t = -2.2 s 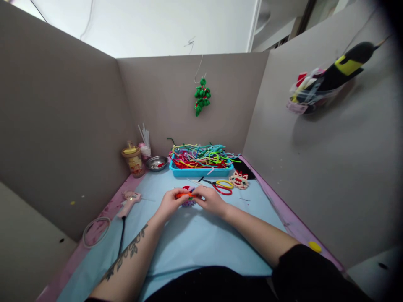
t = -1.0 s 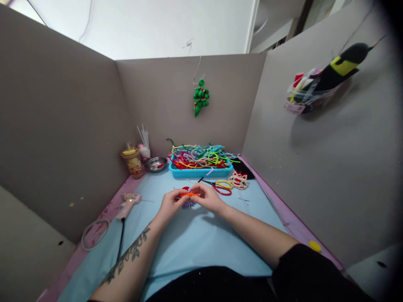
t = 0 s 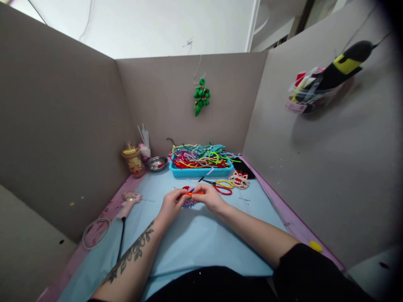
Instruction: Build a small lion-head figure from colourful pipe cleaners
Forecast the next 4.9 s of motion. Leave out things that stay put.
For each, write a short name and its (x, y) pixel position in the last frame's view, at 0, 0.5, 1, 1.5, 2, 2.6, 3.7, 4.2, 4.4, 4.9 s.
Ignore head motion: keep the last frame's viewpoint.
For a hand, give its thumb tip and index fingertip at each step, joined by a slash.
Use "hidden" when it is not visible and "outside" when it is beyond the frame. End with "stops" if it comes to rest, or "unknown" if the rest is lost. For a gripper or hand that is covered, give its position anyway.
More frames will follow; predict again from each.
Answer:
left hand: (187, 196)/(189, 194) (192, 197)/(188, 205) (188, 197)/(191, 195) (189, 198)/(191, 197) (190, 197)/(191, 198) (189, 198)/(191, 195) (190, 199)/(192, 198) stops

